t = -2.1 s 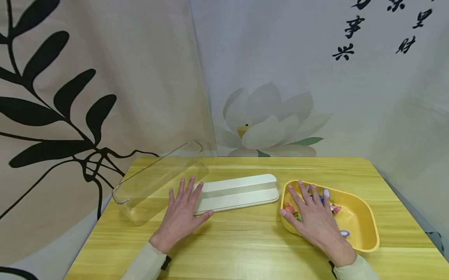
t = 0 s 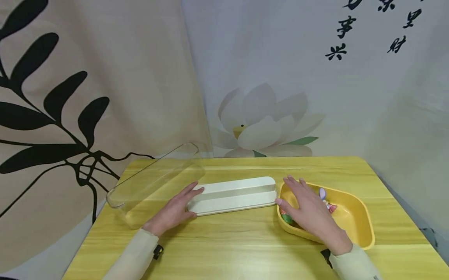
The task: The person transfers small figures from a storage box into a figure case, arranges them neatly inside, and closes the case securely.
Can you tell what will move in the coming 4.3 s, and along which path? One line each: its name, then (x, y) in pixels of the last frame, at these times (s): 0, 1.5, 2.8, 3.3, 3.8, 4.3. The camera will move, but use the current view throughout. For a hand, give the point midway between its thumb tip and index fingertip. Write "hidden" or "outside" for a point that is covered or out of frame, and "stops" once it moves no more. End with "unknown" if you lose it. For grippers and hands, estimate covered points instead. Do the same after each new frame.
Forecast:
blue Stitch figure: hidden (312, 202) (311, 194) (289, 194) (260, 199) (233, 201)
right hand: (276, 189) (315, 191) (309, 190) (287, 191) (258, 195) (229, 198)

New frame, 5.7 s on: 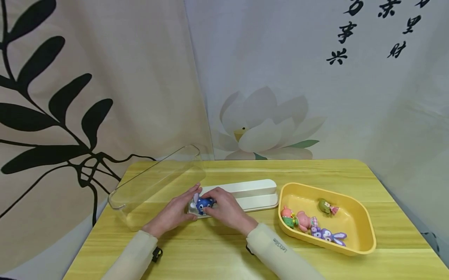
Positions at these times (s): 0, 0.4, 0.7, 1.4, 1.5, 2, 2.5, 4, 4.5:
right hand: (198, 203) (198, 204) (197, 204) (219, 197) (227, 197) (275, 190) (307, 194) (315, 207) (315, 202)

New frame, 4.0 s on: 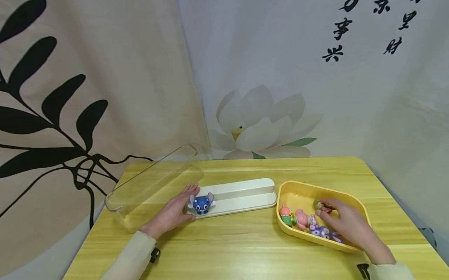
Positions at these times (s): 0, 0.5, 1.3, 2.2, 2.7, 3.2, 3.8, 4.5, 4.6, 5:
olive-haired doll in pink dress: (323, 206) (320, 207) (329, 200) (289, 190) (249, 194) (229, 199) (224, 200) stops
right hand: (313, 206) (313, 200) (321, 198) (282, 190) (242, 195) (222, 198) (218, 201) stops

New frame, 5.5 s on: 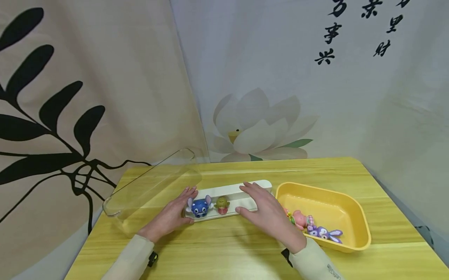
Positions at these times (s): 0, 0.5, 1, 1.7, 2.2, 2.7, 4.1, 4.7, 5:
purple rabbit figure: (323, 233) (323, 233) (323, 233) (323, 233) (323, 233) (321, 232) (326, 223) (318, 208) (306, 202)
right hand: (233, 198) (263, 199) (301, 199) (318, 213) (315, 222) (316, 229) (322, 225) (316, 210) (306, 203)

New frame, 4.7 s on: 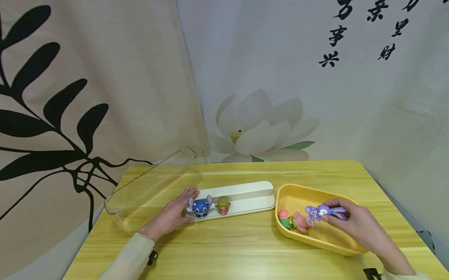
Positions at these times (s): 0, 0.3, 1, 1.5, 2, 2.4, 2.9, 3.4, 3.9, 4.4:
purple rabbit figure: (323, 212) (312, 205) (278, 198) (257, 195) (246, 197) (241, 198) (239, 199) stops
right hand: (317, 213) (307, 205) (273, 198) (252, 196) (240, 198) (236, 198) stops

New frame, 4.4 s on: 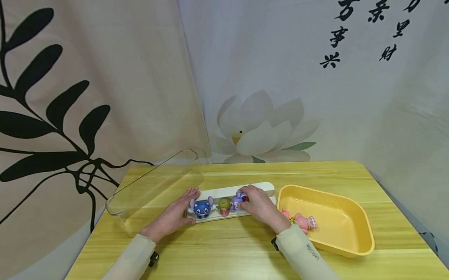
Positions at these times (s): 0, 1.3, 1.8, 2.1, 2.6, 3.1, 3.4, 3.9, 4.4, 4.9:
right hand: (234, 199) (273, 190) (288, 194) (292, 197) (292, 210) (291, 214) (291, 216) (289, 222) (289, 221) (296, 214)

